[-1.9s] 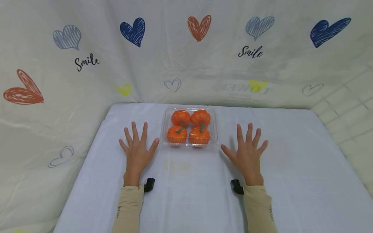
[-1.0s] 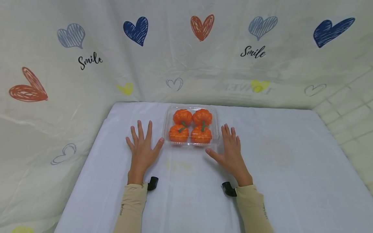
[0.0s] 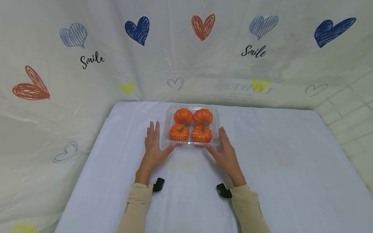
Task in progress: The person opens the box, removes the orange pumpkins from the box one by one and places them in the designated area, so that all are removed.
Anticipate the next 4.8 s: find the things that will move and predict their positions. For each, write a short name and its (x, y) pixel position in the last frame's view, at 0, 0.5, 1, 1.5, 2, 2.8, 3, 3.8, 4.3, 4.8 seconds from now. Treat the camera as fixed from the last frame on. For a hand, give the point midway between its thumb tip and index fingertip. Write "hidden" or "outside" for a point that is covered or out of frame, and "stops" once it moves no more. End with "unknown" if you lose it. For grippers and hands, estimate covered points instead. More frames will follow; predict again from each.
left hand: (170, 133) (177, 134) (174, 133) (171, 132) (171, 133) (172, 133) (172, 133) (166, 132) (176, 134) (177, 137)

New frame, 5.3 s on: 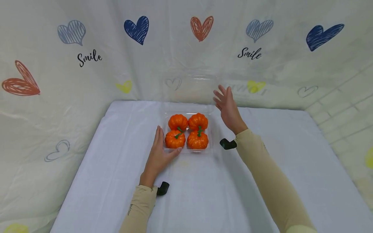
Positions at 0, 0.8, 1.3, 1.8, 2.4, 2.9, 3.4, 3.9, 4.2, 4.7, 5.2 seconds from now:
small orange pumpkin: (198, 122) (198, 122) (198, 122) (198, 122) (198, 122) (197, 124) (199, 122) (203, 121) (207, 120) (213, 120) (223, 122)
right hand: (227, 86) (225, 98) (224, 105) (220, 102) (202, 119) (202, 123) (203, 120) (208, 117) (212, 116) (220, 114) (231, 116)

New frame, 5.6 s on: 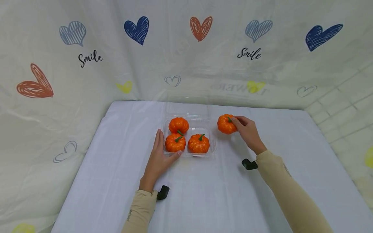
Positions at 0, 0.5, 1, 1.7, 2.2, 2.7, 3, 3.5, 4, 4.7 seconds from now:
right hand: (237, 117) (239, 122) (239, 125) (247, 121) (251, 116) (242, 113) (231, 117) (212, 125) (203, 132) (199, 139)

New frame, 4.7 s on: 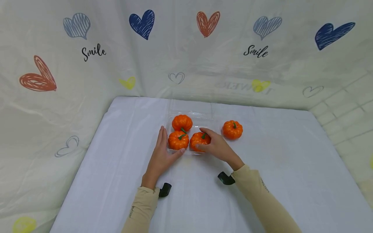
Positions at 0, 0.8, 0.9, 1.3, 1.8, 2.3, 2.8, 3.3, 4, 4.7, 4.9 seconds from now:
small orange pumpkin: (200, 142) (200, 140) (201, 139) (204, 137) (212, 137) (221, 138) (232, 140) (237, 144) (238, 149) stops
right hand: (202, 137) (203, 137) (204, 137) (207, 135) (215, 133) (225, 134) (236, 136) (242, 140) (242, 145) stops

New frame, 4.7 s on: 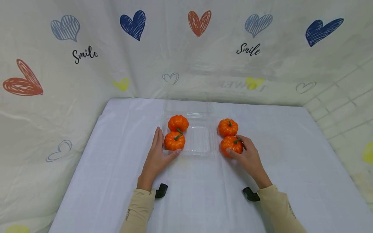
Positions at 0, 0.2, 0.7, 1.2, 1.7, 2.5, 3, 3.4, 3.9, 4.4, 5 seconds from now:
right hand: (237, 143) (237, 143) (240, 139) (246, 129) (233, 123) (204, 111) (189, 109) (181, 113) (179, 122) (181, 120) (184, 117)

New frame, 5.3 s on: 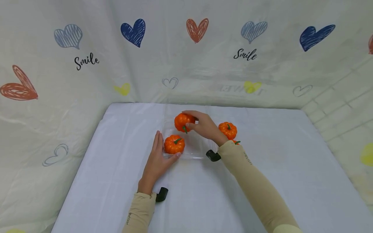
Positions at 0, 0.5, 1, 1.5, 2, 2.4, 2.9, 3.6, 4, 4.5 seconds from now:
small orange pumpkin: (185, 122) (194, 120) (206, 119) (221, 118) (233, 117) (244, 120) (250, 126) (250, 133) stops
right hand: (188, 119) (200, 116) (214, 115) (231, 113) (245, 113) (257, 116) (264, 122) (262, 130) stops

